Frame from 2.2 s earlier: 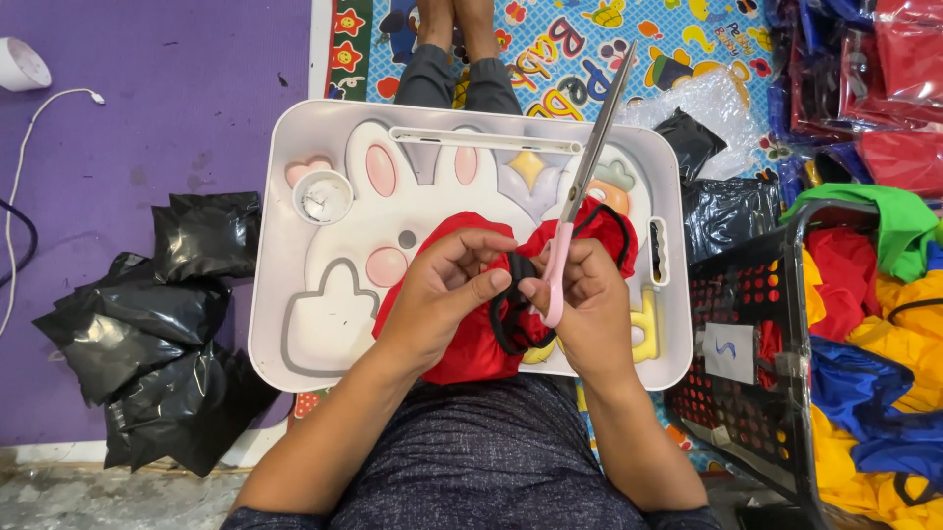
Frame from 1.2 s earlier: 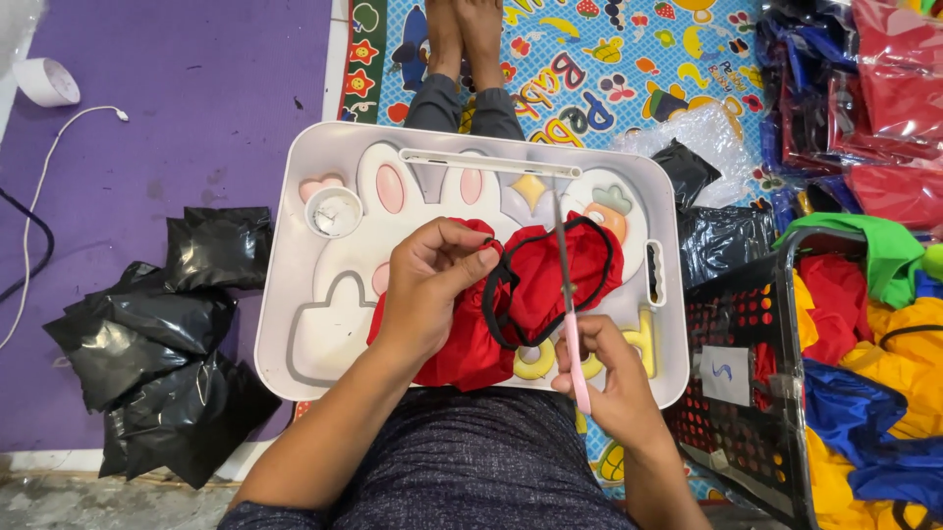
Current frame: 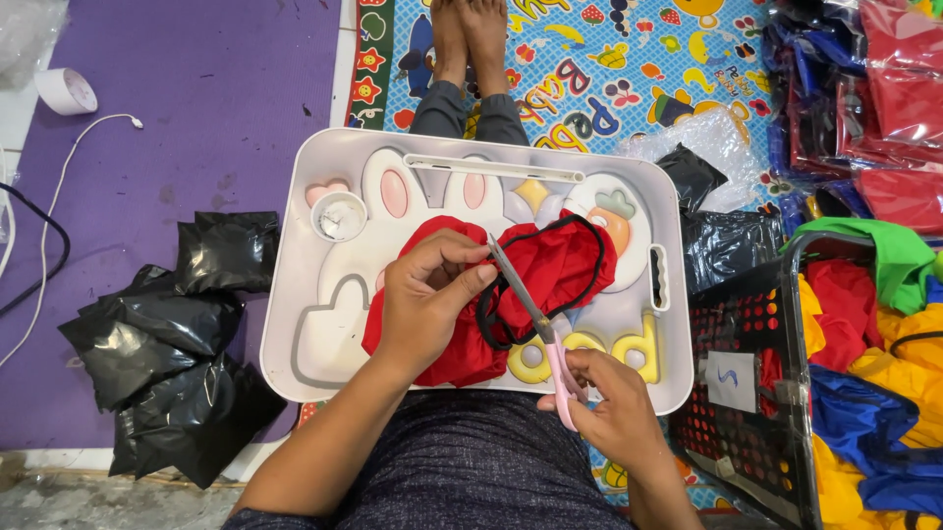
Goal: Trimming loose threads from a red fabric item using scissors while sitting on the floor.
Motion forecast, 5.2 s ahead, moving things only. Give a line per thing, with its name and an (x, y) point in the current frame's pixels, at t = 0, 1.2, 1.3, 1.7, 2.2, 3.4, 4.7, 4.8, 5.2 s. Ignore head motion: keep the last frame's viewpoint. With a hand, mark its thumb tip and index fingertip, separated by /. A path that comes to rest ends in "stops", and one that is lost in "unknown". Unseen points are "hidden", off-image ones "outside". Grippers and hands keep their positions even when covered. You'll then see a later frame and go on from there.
pink-handled scissors: (547, 328) (607, 222) (618, 210) (593, 197) (606, 247) (571, 327) (551, 333) stops
left hand: (491, 274)/(490, 262) (528, 283)/(533, 259) (549, 310)/(540, 251) (535, 287)/(540, 261) (527, 272)/(503, 258) (504, 267)/(485, 256) (485, 263)/(466, 258) stops
right hand: (563, 399)/(557, 368) (542, 279)/(573, 270) (552, 277)/(585, 265) (552, 283)/(574, 262) (556, 321)/(592, 297) (581, 396)/(599, 366) (555, 402)/(576, 379) (552, 401)/(575, 378) (549, 393)/(572, 373)

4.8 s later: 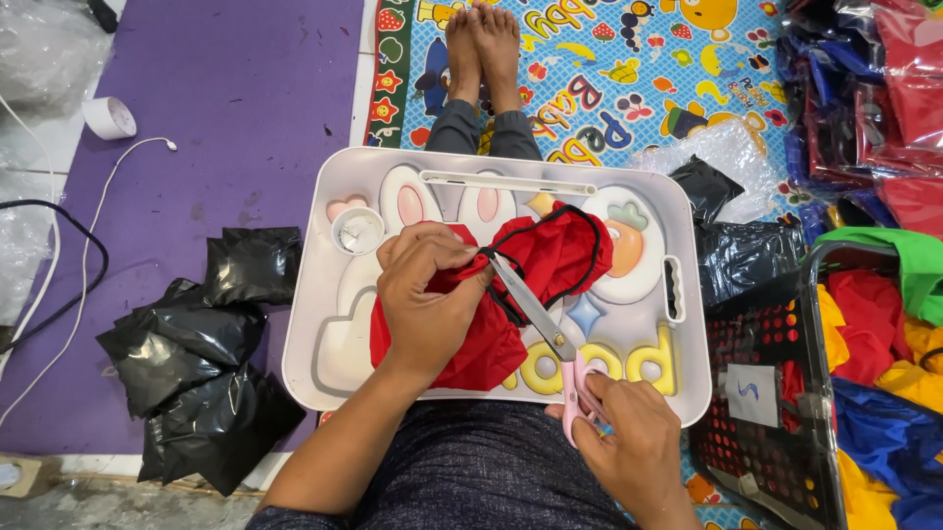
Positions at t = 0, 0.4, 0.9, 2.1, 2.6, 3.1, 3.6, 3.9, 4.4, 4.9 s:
red fabric item with black trim: (494, 302) (493, 303) (492, 306) (485, 306) (488, 314) (486, 317) (487, 319) (487, 320) (484, 321) (502, 320)
pink-handled scissors: (560, 342) (556, 339) (557, 338) (572, 354) (573, 349) (577, 351) (575, 351) (570, 349) (591, 342) (642, 304)
left hand: (490, 271)/(471, 267) (494, 277)/(475, 271) (492, 277)/(478, 269) (476, 282)/(486, 271) (493, 299)/(494, 295) (494, 302)/(500, 290) (497, 307)/(498, 296) (502, 310)/(501, 298) (499, 305)/(505, 292) (511, 293)/(524, 268)
right hand: (561, 410)/(584, 387) (559, 401)/(581, 382) (564, 403)/(585, 379) (578, 437)/(598, 399) (587, 430)/(597, 384) (590, 430)/(604, 389) (588, 418)/(602, 388) (581, 419)/(594, 387) (572, 425)/(591, 380) (594, 387)/(616, 349)

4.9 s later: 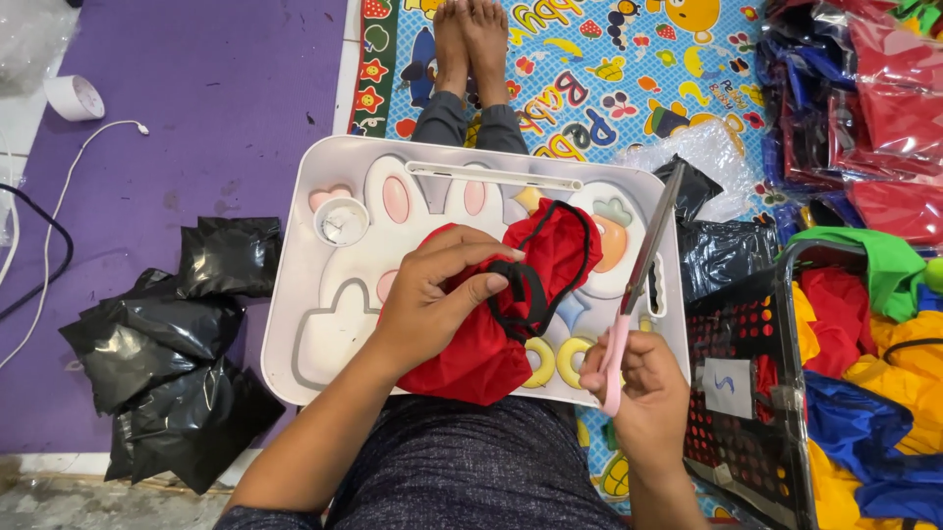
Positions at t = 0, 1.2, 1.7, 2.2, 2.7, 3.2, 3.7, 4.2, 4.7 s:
red fabric item with black trim: (494, 312) (521, 299) (506, 255) (480, 262) (481, 237) (490, 239) (477, 217) (487, 228) (485, 228)
pink-handled scissors: (629, 297) (677, 269) (709, 232) (650, 302) (648, 323) stops
left hand: (502, 286)/(516, 260) (554, 302)/(574, 276) (432, 253)/(430, 250) (420, 264)/(385, 208) (396, 194)/(389, 183) (407, 190)/(417, 207) (342, 199)/(354, 195) (466, 256)/(473, 210) (567, 458)/(612, 455)
right hand: (582, 379)/(603, 342) (570, 324)/(627, 295) (627, 287)/(666, 272) (643, 354)/(659, 347) (648, 386)/(663, 371) (525, 237)/(529, 241) (565, 211)/(562, 212) (539, 223)/(545, 219) (545, 222)/(552, 212)

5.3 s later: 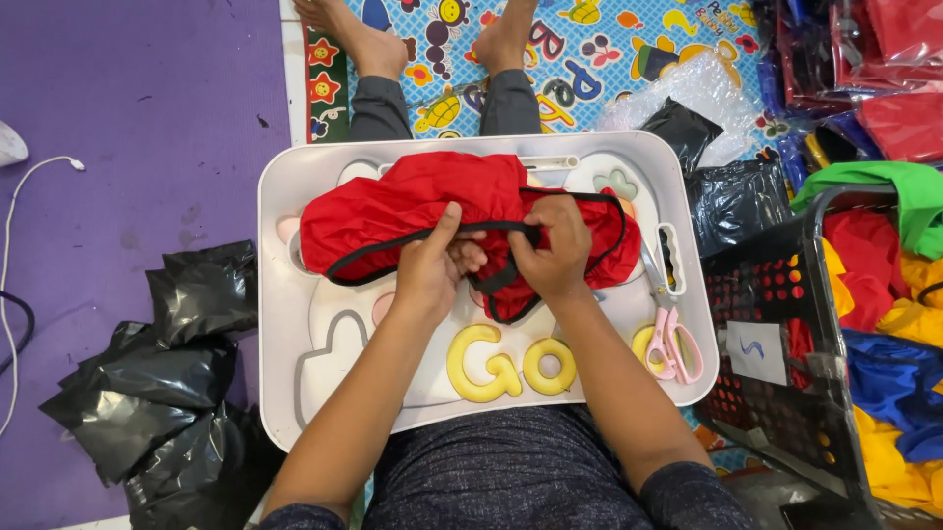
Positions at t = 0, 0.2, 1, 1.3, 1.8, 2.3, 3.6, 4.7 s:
red fabric item with black trim: (471, 218) (454, 212) (462, 216) (483, 211) (486, 210) (493, 211) (482, 238) (501, 219)
left hand: (451, 205)/(477, 232) (402, 204)/(433, 217) (423, 209)/(458, 216) (405, 206)/(445, 210) (447, 219)/(483, 219) (426, 208)/(468, 212) (391, 183)/(397, 198) (439, 211)/(432, 183)
right hand: (516, 211)/(527, 221) (520, 208)/(528, 212) (555, 189)/(554, 199) (547, 192)/(551, 187) (507, 213)/(506, 222) (508, 216)/(516, 202) (552, 197)/(544, 206) (570, 136)/(576, 133)

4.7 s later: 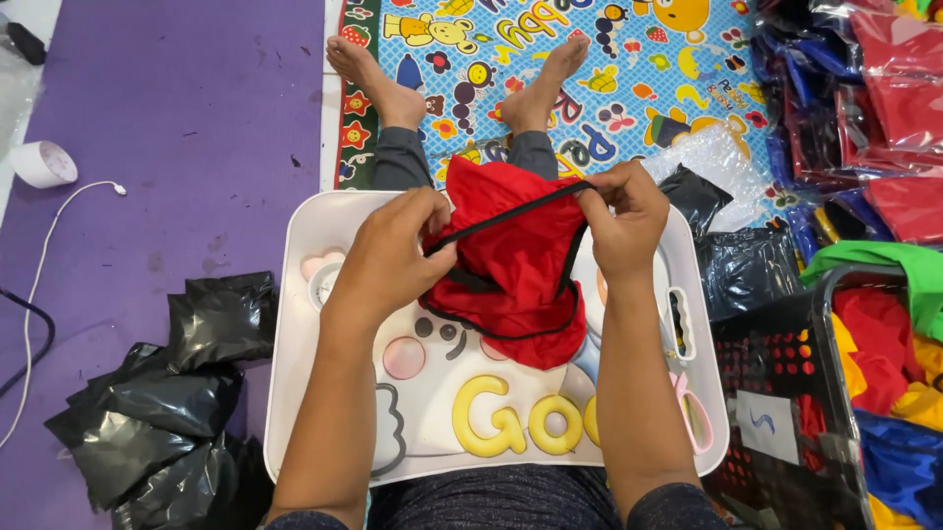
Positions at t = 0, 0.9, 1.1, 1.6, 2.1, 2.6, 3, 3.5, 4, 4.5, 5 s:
red fabric item with black trim: (513, 262) (506, 296) (500, 297) (478, 309) (477, 317) (479, 311) (478, 312) (472, 318) (471, 318) (469, 323) (478, 338)
left hand: (452, 251)/(447, 225) (455, 265)/(459, 233) (461, 248)/(468, 243) (461, 229)/(467, 256) (481, 268)/(487, 260) (471, 242)/(465, 261) (485, 257)/(484, 254) (478, 243)/(493, 237) (484, 255)/(505, 250) (462, 250)/(485, 242) (485, 264)/(504, 259)
right hand: (583, 185)/(590, 183) (572, 220)/(569, 229) (580, 218)/(575, 227) (522, 245)/(529, 216) (507, 248)/(507, 229) (521, 273)/(516, 288) (525, 263)/(524, 255) (481, 299)/(516, 224) (528, 224)/(516, 216) (498, 256)/(494, 243) (521, 239)/(508, 248)

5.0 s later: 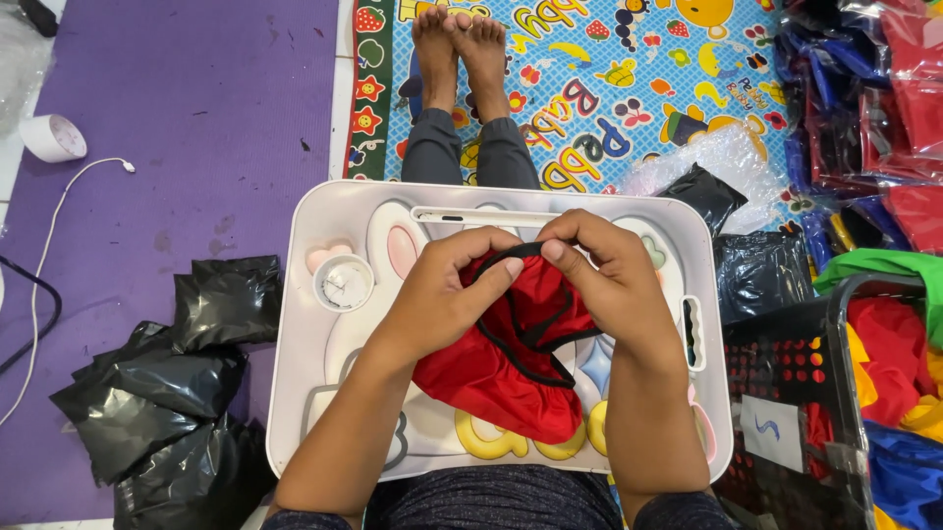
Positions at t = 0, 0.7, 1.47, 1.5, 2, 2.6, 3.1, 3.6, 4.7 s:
red fabric item with black trim: (501, 342) (502, 342) (497, 341) (498, 341) (507, 341) (508, 339) (509, 343) (508, 361) (489, 375)
pink-handled scissors: (694, 392) (694, 392) (694, 392) (694, 392) (696, 368) (696, 359) (706, 359) (642, 355) (614, 345)
left hand: (513, 267)/(532, 263) (508, 259)/(527, 271) (509, 252)/(523, 271) (509, 253)/(523, 272) (516, 253)/(518, 273) (506, 236)/(526, 231) (512, 242)/(528, 244) (524, 272)/(540, 277) (520, 279)/(537, 287)
right hand: (549, 243)/(536, 251) (547, 235)/(541, 245) (548, 236)/(550, 233) (535, 243)/(542, 234) (651, 239)/(624, 241) (700, 426)/(719, 436) (706, 430)/(703, 424) (615, 426)/(639, 386) (617, 405)/(643, 373)

